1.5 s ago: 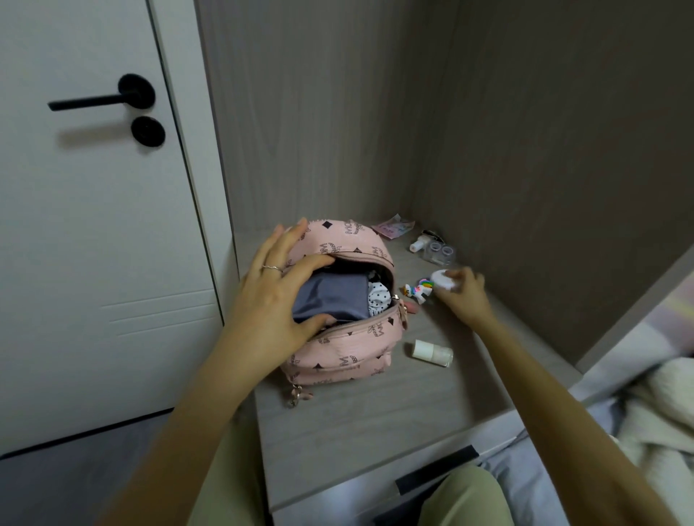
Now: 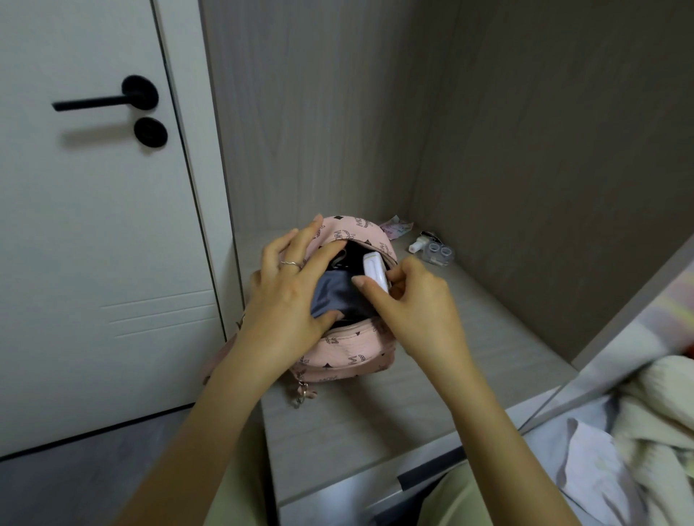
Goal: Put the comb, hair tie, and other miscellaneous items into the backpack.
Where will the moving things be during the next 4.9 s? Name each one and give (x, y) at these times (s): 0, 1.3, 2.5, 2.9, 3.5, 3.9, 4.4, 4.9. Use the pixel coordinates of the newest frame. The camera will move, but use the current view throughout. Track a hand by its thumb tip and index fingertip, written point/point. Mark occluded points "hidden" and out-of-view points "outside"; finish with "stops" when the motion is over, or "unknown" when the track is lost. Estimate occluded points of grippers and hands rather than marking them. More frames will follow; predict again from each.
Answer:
pink patterned mini backpack: (334, 302) (328, 299) (327, 297) (328, 298) (335, 298) (338, 295) (344, 291) (347, 291)
white earbud case: (375, 271) (335, 264) stops
left hand: (335, 313)/(336, 237) (286, 284)/(318, 232) (309, 298)/(320, 232) (316, 308)/(318, 246) (321, 312)/(319, 247) (354, 334)/(336, 248) (347, 335)/(334, 242) (351, 326)/(332, 244)
right hand: (357, 279)/(389, 286) (355, 265)/(358, 262) (338, 323)/(327, 275) (355, 304)/(335, 280) (369, 328)/(388, 247) (374, 294)/(384, 250) (438, 275)/(435, 262) (433, 268)/(448, 255)

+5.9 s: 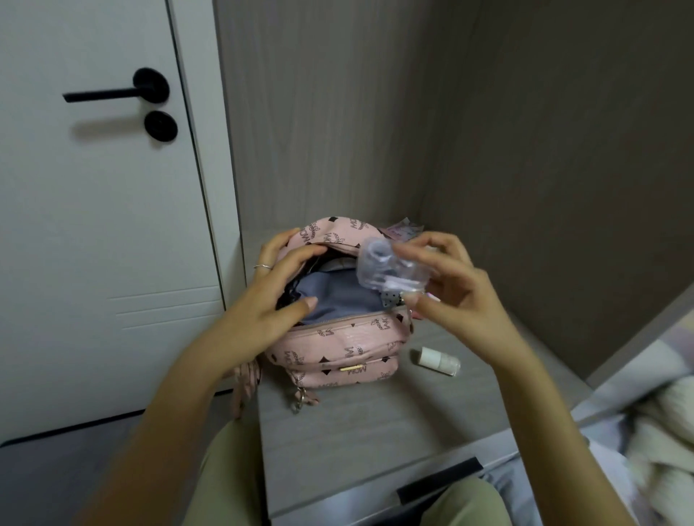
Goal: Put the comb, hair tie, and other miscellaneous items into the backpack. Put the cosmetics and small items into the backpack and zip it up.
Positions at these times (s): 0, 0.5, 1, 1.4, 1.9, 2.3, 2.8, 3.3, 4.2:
clear contact lens case: (390, 269) (345, 273) (331, 274) (339, 272) stops
left hand: (320, 305)/(329, 250) (312, 294)/(333, 245) (330, 296)/(319, 262) (331, 290)/(316, 230) (332, 285)/(313, 225) (313, 390)/(281, 234) (336, 337)/(300, 242) (336, 313)/(304, 249) (330, 305)/(323, 241)
right hand: (401, 298)/(391, 254) (353, 292)/(345, 262) (355, 279)/(371, 248) (378, 259)/(376, 249) (344, 310)/(361, 243) (361, 371)/(395, 242) (355, 338)/(388, 235) (346, 309)/(375, 244) (380, 348)/(391, 324)

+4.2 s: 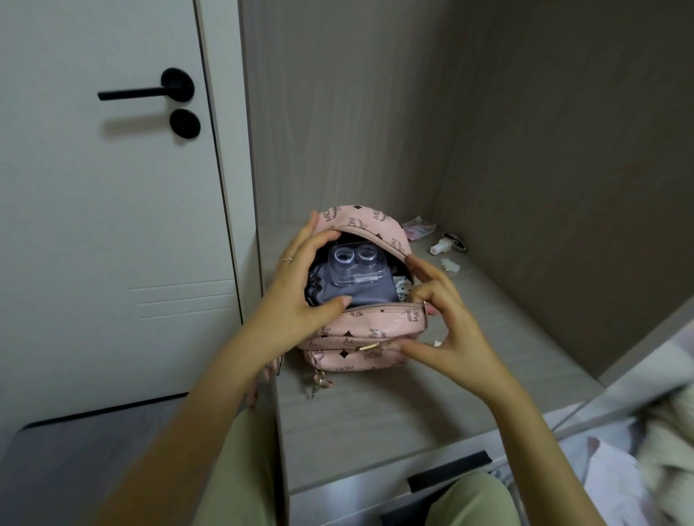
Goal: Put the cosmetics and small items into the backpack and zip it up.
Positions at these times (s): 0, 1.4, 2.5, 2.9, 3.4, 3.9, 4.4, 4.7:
flat pink packet: (419, 228) (423, 177) (357, 292) (375, 296) (361, 299) (356, 303) (357, 300) (350, 296)
left hand: (349, 295)/(344, 234) (336, 269)/(332, 214) (358, 351)/(351, 288) (354, 348)/(362, 298) (353, 346)/(340, 314) (352, 346)/(342, 308) (350, 339)/(350, 310) (350, 338)/(347, 290)
right hand: (397, 337)/(408, 315) (435, 186)/(449, 166) (400, 294)/(404, 303) (392, 293)/(385, 288) (390, 299)/(390, 301) (397, 305)/(390, 305) (395, 309)/(385, 295) (396, 297)/(387, 302)

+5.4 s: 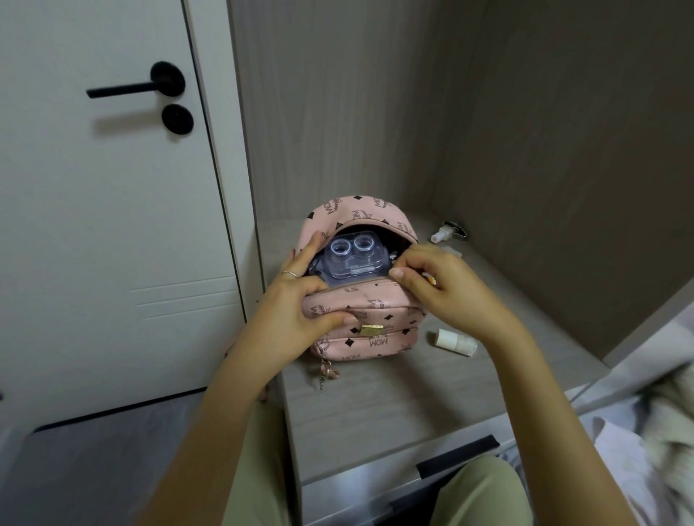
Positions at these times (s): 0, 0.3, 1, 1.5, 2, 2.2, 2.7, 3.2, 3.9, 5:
pink patterned mini backpack: (360, 279) (359, 283) (365, 262) (365, 257) (364, 269) (361, 278) (364, 293) stops
metal hair claw clip: (457, 230) (457, 230) (457, 230) (447, 220) (437, 208) (424, 230) (432, 277) (414, 276) (404, 280) (405, 280)
nail polish bottle with square white cap: (442, 233) (442, 233) (442, 233) (429, 234) (462, 191) (456, 220) (460, 283) (441, 280) (436, 283) (417, 263)
left hand: (353, 324)/(341, 308) (354, 325)/(345, 323) (365, 283)/(351, 268) (360, 275)/(351, 262) (363, 307)/(358, 283) (365, 331)/(365, 301) (360, 362)/(341, 355) (358, 364)/(345, 356) (363, 361)/(346, 350) (360, 353)/(338, 336)
right hand: (383, 281)/(400, 290) (382, 320)/(389, 297) (451, 252)/(451, 230) (426, 245)/(435, 233) (442, 208)/(442, 193) (422, 234)/(421, 209) (419, 288)/(435, 271) (403, 280)/(434, 284) (406, 291)/(421, 283) (409, 267)/(404, 247)

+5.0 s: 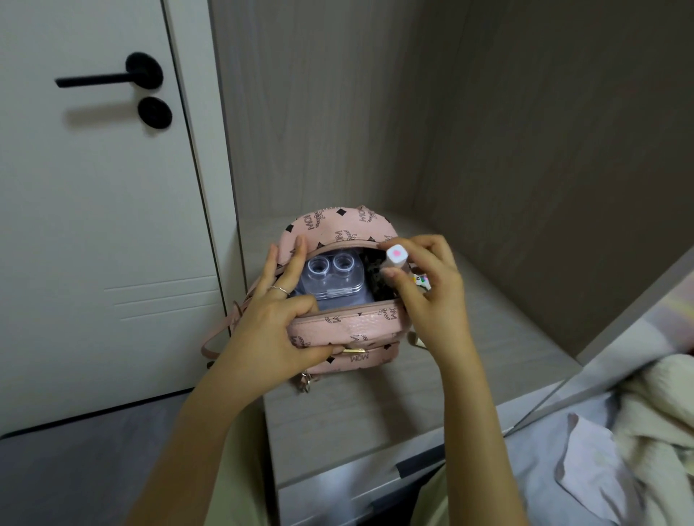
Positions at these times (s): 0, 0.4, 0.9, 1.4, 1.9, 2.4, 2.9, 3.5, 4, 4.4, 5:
nail polish bottle with square white cap: (396, 262) (383, 261) (383, 261) (374, 270) (375, 267) (380, 277) stops
small bottle with round cream cap: (418, 341) (418, 341) (418, 341) (418, 341) (418, 341) (418, 341) (444, 327) (364, 277) (398, 269) (420, 273) (401, 272)
left hand: (338, 354)/(316, 336) (339, 350)/(314, 332) (339, 349)/(319, 330) (342, 347)/(322, 321) (343, 343)/(337, 294) (341, 318)/(347, 271) (344, 332)/(348, 286) (291, 354)/(280, 286) (290, 347)/(291, 293) (310, 359)/(300, 294) (307, 359)/(294, 292)
right hand: (389, 266)/(384, 247) (389, 263)/(384, 257) (411, 265)/(411, 255) (389, 279)/(388, 287) (382, 276)/(396, 283) (460, 288)/(445, 279) (429, 331)/(433, 315) (362, 281)/(381, 230) (413, 267)/(418, 237) (427, 272)/(443, 252) (402, 271)/(419, 246)

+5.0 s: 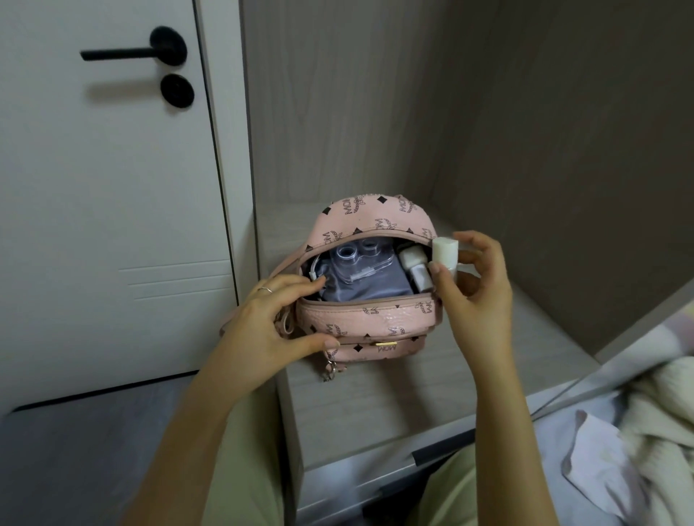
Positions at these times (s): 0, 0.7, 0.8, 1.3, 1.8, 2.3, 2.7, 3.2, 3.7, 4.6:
small bottle with round cream cap: (444, 264) (310, 269) (297, 274) (292, 276) (286, 285) (280, 280) (278, 289) (284, 287) (329, 292) hidden
left hand: (342, 347)/(327, 280) (314, 328)/(304, 276) (311, 329)/(300, 283) (308, 301)/(304, 255) (311, 298)/(301, 266) (310, 277)/(299, 277) (315, 304)/(302, 282) (310, 332)/(308, 272) (336, 344)/(318, 281) (343, 316)/(335, 312)
right hand: (436, 263)/(457, 238) (316, 272)/(325, 240) (300, 275)/(317, 247) (305, 277)/(314, 248) (322, 295)/(309, 267) (322, 291)/(297, 257) (335, 288)/(312, 284) (295, 305)/(309, 270) (369, 292)/(356, 270) (373, 310)/(377, 308)

